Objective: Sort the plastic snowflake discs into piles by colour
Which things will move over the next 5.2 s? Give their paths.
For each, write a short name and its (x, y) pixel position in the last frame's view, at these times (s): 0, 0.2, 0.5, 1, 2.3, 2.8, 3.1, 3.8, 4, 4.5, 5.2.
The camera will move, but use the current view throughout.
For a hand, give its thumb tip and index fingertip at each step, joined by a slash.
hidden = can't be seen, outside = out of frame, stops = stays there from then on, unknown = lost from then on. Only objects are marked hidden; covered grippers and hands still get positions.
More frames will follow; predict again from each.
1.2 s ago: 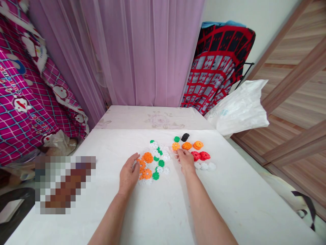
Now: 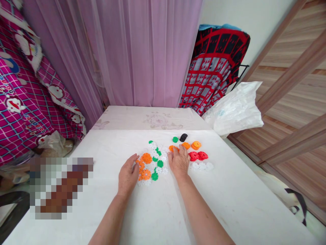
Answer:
right hand: (170, 153)/(173, 148) (171, 153)/(173, 148) (174, 151)/(174, 150) (173, 151)/(173, 147) (175, 154)/(177, 150) (175, 153)/(176, 149) (175, 151)/(176, 148) (176, 153)/(175, 149) (182, 154)/(181, 150) (181, 154)/(181, 150) (154, 159)/(151, 154)

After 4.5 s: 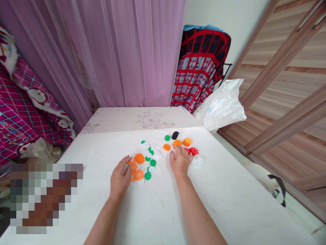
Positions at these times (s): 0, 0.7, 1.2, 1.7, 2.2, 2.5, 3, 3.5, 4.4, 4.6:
orange snowflake disc: (139, 158) (139, 158) (138, 159) (165, 145) (167, 146) (166, 146) (166, 147) (166, 147) hidden hidden
orange snowflake disc: hidden hidden hidden (141, 160) (141, 160) (141, 160) (141, 160) (150, 153) (166, 146) (166, 147)
left hand: (129, 165)/(131, 158) (128, 165)/(130, 158) (127, 164)/(130, 157) (128, 164)/(130, 158) (128, 165)/(130, 158) (127, 164)/(130, 158) (124, 164)/(126, 156) (126, 163)/(127, 156) (125, 164)/(126, 157) (120, 163)/(121, 156)
right hand: (173, 152)/(173, 148) (147, 159)/(144, 155) (138, 160)/(139, 154) (165, 148)/(166, 139) (167, 149)/(168, 139) (165, 148)/(164, 145) (141, 163)/(141, 159) (150, 156)/(150, 146) (167, 147)/(165, 143) (151, 155)/(147, 155)

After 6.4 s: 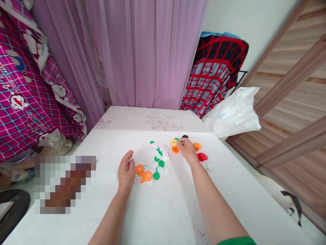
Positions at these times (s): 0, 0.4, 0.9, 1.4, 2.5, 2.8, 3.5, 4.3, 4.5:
orange snowflake disc: (174, 142) (175, 147) (175, 148) (175, 148) hidden hidden hidden hidden hidden
orange snowflake disc: (140, 169) (140, 169) (140, 169) (140, 169) (169, 150) (176, 148) (176, 148) (176, 148) hidden
orange snowflake disc: (148, 176) (148, 176) (148, 176) (148, 176) (148, 176) (148, 176) (148, 176) (157, 164) (176, 147)
right hand: (177, 143)/(176, 141) (180, 148)/(178, 148) (181, 148)/(179, 149) (180, 153)/(178, 155) (168, 153)/(170, 148) (177, 149)/(180, 145) (166, 166)/(163, 167) (157, 168)/(159, 162) (175, 151)/(178, 147)

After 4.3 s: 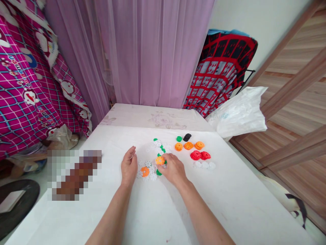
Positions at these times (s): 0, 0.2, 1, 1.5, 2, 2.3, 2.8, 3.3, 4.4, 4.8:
orange snowflake disc: (160, 161) (179, 145) (179, 146) (179, 146) (179, 146) (179, 146) hidden hidden hidden hidden
orange snowflake disc: (145, 171) (145, 171) (145, 171) (145, 171) (148, 168) (164, 155) (180, 144) stops
heap of white and green snowflake discs: (158, 155) (158, 155) (158, 155) (158, 155) (158, 155) (158, 155) (158, 155) (158, 155) (158, 155) (163, 161)
left hand: (134, 155)/(134, 148) (135, 155)/(135, 148) (134, 155)/(134, 148) (134, 155)/(134, 148) (134, 154)/(135, 148) (134, 154)/(135, 148) (135, 154)/(135, 148) (135, 154)/(135, 148) (136, 154)/(137, 149) (157, 184)/(156, 165)
right hand: (160, 164)/(162, 159) (177, 149)/(181, 145) (174, 155)/(172, 155) (145, 176)/(144, 169) (147, 172)/(148, 165) (165, 154)/(163, 154) (182, 142)/(183, 143) unknown

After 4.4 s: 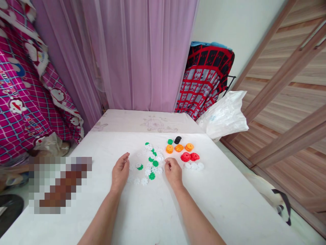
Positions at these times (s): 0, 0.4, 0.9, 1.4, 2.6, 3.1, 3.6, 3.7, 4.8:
white snowflake disc: hidden hidden hidden hidden hidden hidden (159, 168) (159, 167) (178, 172)
left hand: (127, 160)/(128, 154) (148, 189)/(148, 169) (144, 173)/(141, 162) (148, 181)/(144, 168) (136, 164)/(135, 155) (136, 166)/(137, 158) (132, 165)/(133, 158) (132, 165)/(132, 158) (134, 167)/(135, 159)
right hand: (168, 164)/(165, 161) (158, 176)/(155, 168) (160, 179)/(156, 178) (164, 177)/(159, 175) (159, 167)/(159, 163) (162, 168)/(161, 164) (160, 172)/(160, 166) (160, 172)/(160, 166) (178, 174)/(181, 164)

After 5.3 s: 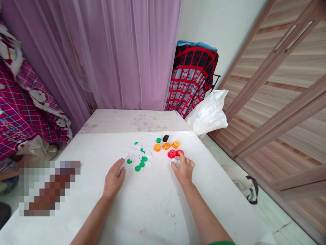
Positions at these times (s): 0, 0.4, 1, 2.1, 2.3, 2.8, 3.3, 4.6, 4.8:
white snowflake disc: (149, 165) (149, 165) (149, 164) (180, 161) (180, 161) (179, 161) (179, 161) hidden hidden
white snowflake disc: hidden hidden hidden hidden (150, 153) (149, 155) (148, 154) (175, 160) (179, 161)
right hand: (174, 161)/(178, 153) (172, 167)/(170, 166) (148, 166)/(150, 164) (180, 161)/(181, 158) (174, 163)/(172, 163) (148, 158)/(151, 155) (147, 156)/(150, 154) (173, 162)/(172, 157) (160, 162)/(157, 161)

